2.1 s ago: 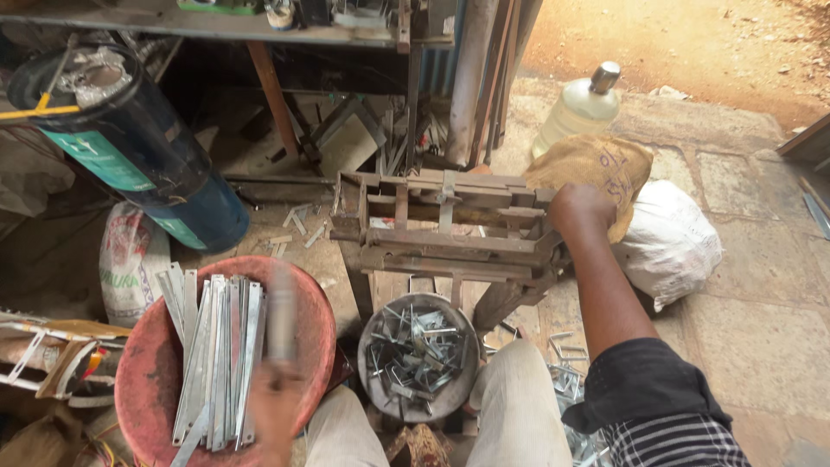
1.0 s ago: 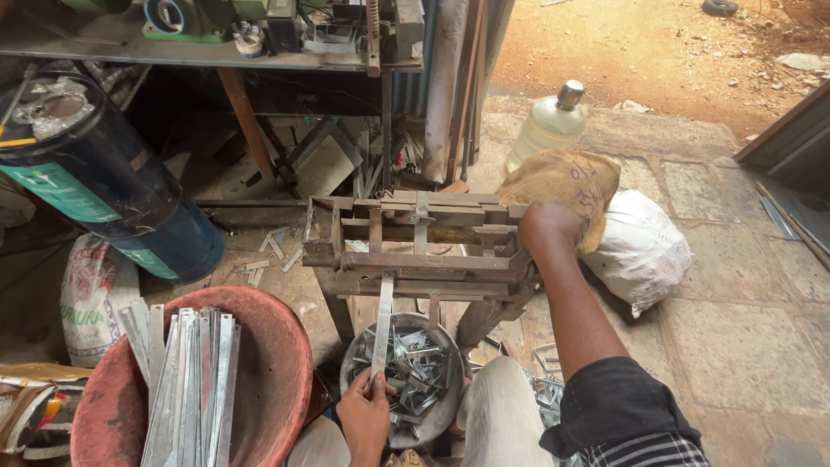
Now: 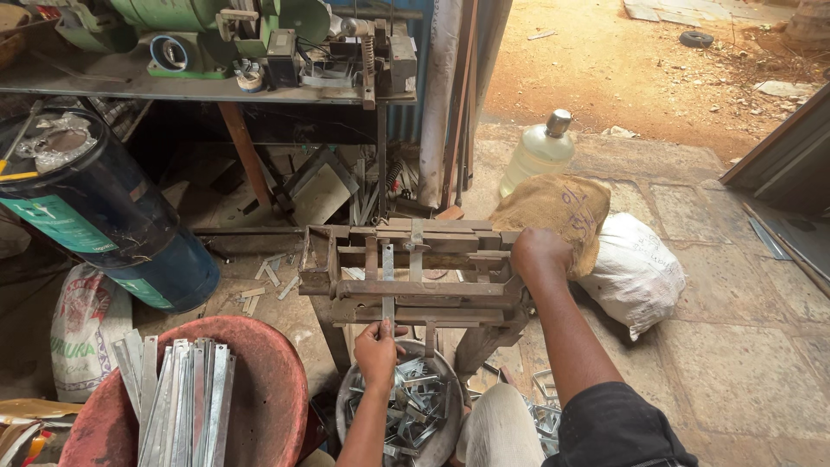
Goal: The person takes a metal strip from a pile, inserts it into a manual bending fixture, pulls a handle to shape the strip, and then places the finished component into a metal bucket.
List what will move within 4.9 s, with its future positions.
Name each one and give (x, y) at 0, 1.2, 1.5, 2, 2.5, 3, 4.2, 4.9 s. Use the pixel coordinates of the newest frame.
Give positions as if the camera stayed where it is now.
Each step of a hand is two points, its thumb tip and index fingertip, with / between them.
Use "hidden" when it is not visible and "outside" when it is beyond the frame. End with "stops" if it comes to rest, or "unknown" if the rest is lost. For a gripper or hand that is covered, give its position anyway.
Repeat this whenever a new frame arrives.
flat metal strip: (388, 289) (387, 293) (388, 299) (380, 350) (374, 359) (386, 338) (384, 291) (388, 286)
bending fixture lever handle: (517, 276) (517, 290) (517, 280) (516, 280) (516, 278) (516, 281) (514, 278) (514, 319)
left hand: (386, 319)/(398, 329) (389, 325)/(382, 302) (393, 321)/(384, 319) (368, 382)/(370, 382) (377, 375)/(386, 371) (390, 343)/(394, 354) (385, 311)/(377, 337) (366, 313)/(372, 331)
right hand: (527, 253)/(530, 252) (509, 273)/(527, 276) (522, 259)/(525, 259) (521, 259)/(525, 252) (523, 256)/(527, 248) (522, 254)/(526, 248) (521, 254)/(527, 253) (512, 333)/(528, 321)

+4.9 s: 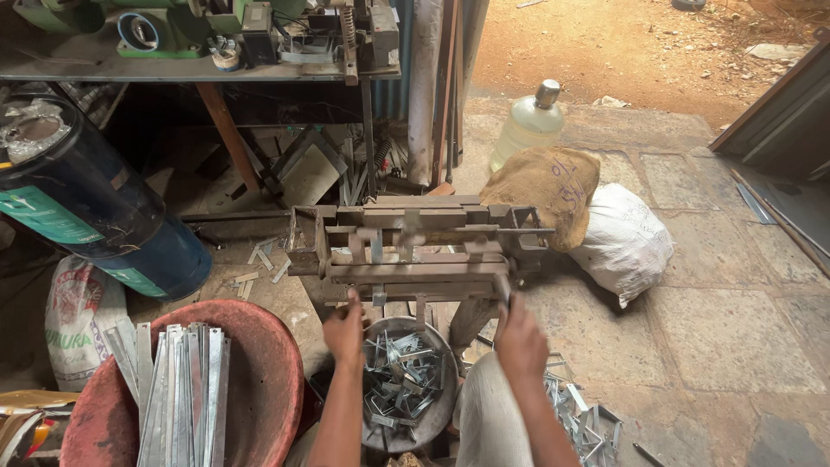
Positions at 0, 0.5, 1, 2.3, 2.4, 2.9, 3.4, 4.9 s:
flat metal strip: (377, 266) (377, 255) (371, 365) hidden hidden hidden hidden hidden
flat metal strip: hidden hidden (226, 390) (226, 390) (219, 378) (211, 387) (293, 356) (375, 299)
bending fixture lever handle: (503, 293) (507, 254) (501, 247) (503, 244) (505, 243) (503, 246) (503, 248) (509, 282)
left hand: (356, 294)/(364, 311) (385, 278)/(381, 284) (380, 396)/(368, 390) (244, 403)/(216, 405) (243, 410)/(220, 409) (212, 414)/(197, 427) (315, 382)/(305, 359) (374, 299)/(383, 305)
right hand: (502, 307)/(518, 294) (503, 224)/(514, 224) (505, 225)/(512, 215) (511, 222)/(517, 214) (511, 221)/(518, 214) (513, 219)/(519, 213) (512, 219)/(516, 214) (512, 290)/(519, 289)

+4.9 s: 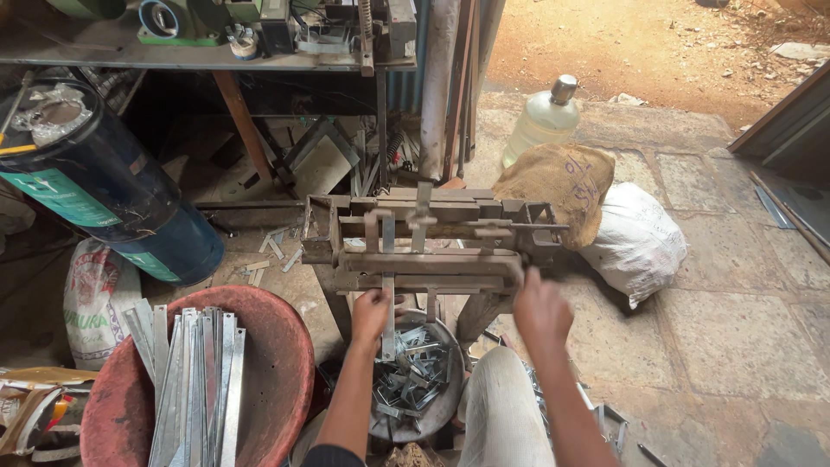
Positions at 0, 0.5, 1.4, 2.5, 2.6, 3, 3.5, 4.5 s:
flat metal strip: (388, 288) (392, 291) (375, 323) (386, 266) stops
bending fixture lever handle: (523, 276) (524, 272) (521, 248) stops
left hand: (387, 288)/(396, 295) (368, 298)/(370, 272) (386, 339)/(391, 354) (387, 292)/(390, 299) (387, 285)/(390, 294) (389, 282)/(393, 292) (391, 283)/(393, 291) (384, 270)/(387, 280)
right hand: (525, 284)/(533, 284) (518, 271)/(531, 273) (528, 220)/(532, 216) (528, 218)/(531, 215) (527, 218)/(531, 214) (527, 220)/(531, 215) (529, 219)/(532, 215) (526, 216)/(532, 205)

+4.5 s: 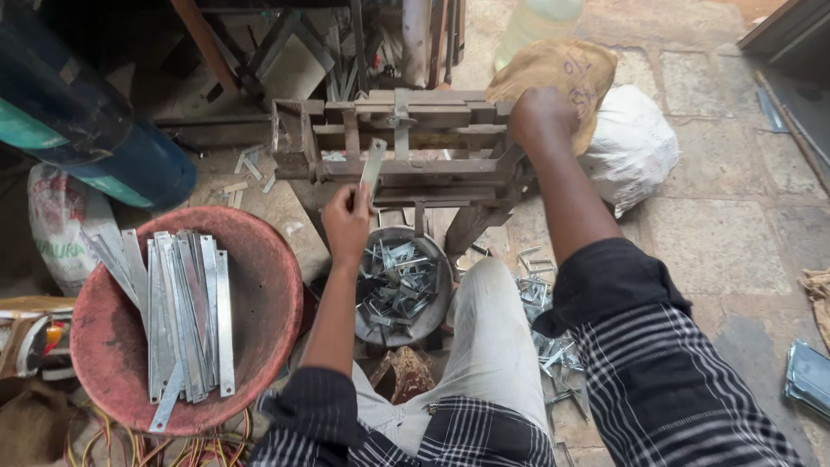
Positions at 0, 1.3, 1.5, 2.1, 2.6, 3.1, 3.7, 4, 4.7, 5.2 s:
flat metal strip: (224, 323) (224, 323) (224, 323) (218, 305) (363, 234) (371, 244) (366, 243) (373, 201) (372, 202) (375, 233)
bending fixture lever handle: (514, 153) (518, 142) (524, 150) (516, 162) (513, 160) (515, 162) (512, 160) (513, 163) (516, 162) (508, 209)
left hand: (367, 185)/(371, 196) (308, 233)/(305, 220) (240, 252)/(233, 236) (223, 339)/(204, 338) (364, 280)/(369, 281) (374, 282)/(380, 282) (370, 282)/(374, 278) (371, 235)/(382, 239) (372, 220)/(384, 217) (341, 225)/(345, 220)
right hand: (525, 121)/(533, 109) (530, 109)/(541, 106) (531, 110)/(547, 107) (536, 119)/(538, 117) (530, 115)/(530, 119) (530, 118)/(531, 121) (531, 120)/(534, 126) (532, 121)/(531, 124) (532, 122)/(534, 126) (505, 230)/(520, 218)

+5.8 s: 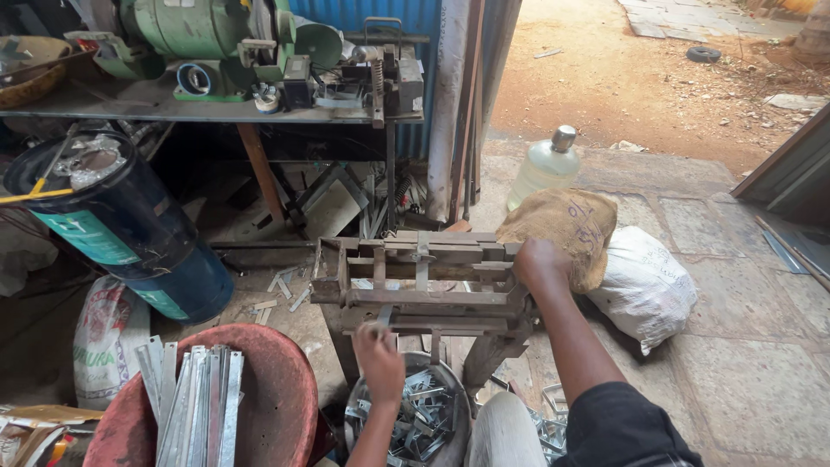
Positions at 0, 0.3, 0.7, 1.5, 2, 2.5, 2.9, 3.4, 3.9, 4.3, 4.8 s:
flat metal strip: (381, 324) (369, 360) (390, 367) (388, 368) (394, 316) (394, 302) (391, 296) (395, 290) (386, 366) (397, 412) (374, 396)
bending fixture lever handle: (520, 291) (518, 291) (519, 291) (516, 289) (518, 289) (515, 289) (521, 297) (520, 314) (518, 287) stops
left hand: (388, 334)/(383, 328) (381, 392)/(389, 395) (392, 386)/(402, 399) (391, 387)/(398, 399) (395, 338)/(400, 351) (395, 321)/(399, 333) (395, 321)/(399, 332) (378, 314)/(381, 310) (383, 386)/(387, 398) (398, 421)/(392, 418) (385, 427)/(376, 417)
right hand: (527, 260)/(530, 257) (528, 257)/(530, 256) (528, 257)/(529, 258) (527, 255)/(528, 257) (529, 256)/(531, 261) (527, 256)/(529, 257) (518, 286)/(533, 297) (516, 311)/(534, 314) (527, 261)/(532, 253) (525, 258)/(531, 252) (525, 260)/(535, 259)

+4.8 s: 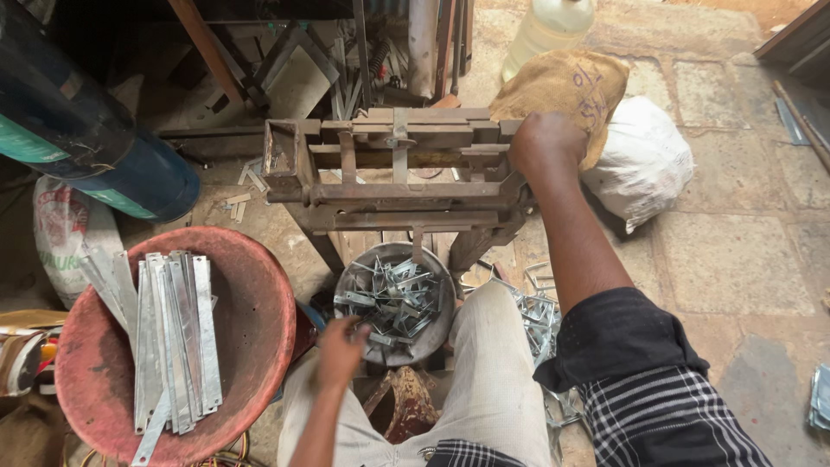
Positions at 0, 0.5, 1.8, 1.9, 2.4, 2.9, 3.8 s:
flat metal strip: (206, 330) (202, 317) (367, 261) (369, 233) (370, 212) (373, 252) (312, 254)
bending fixture lever handle: (515, 180) (514, 184) (512, 189) (514, 188) (514, 188) (511, 234) (513, 187)
left hand: (367, 330)/(358, 320) (214, 352)/(185, 353) (371, 291)/(377, 288) (373, 270)/(380, 268) (373, 246)/(381, 244) (348, 242)/(352, 241) (337, 284)/(345, 288)
right hand: (526, 148)/(538, 146) (527, 150)/(534, 140) (527, 146)/(530, 147) (529, 148)/(531, 148) (530, 149)/(531, 149) (510, 258)/(521, 247) (526, 154)/(530, 148)

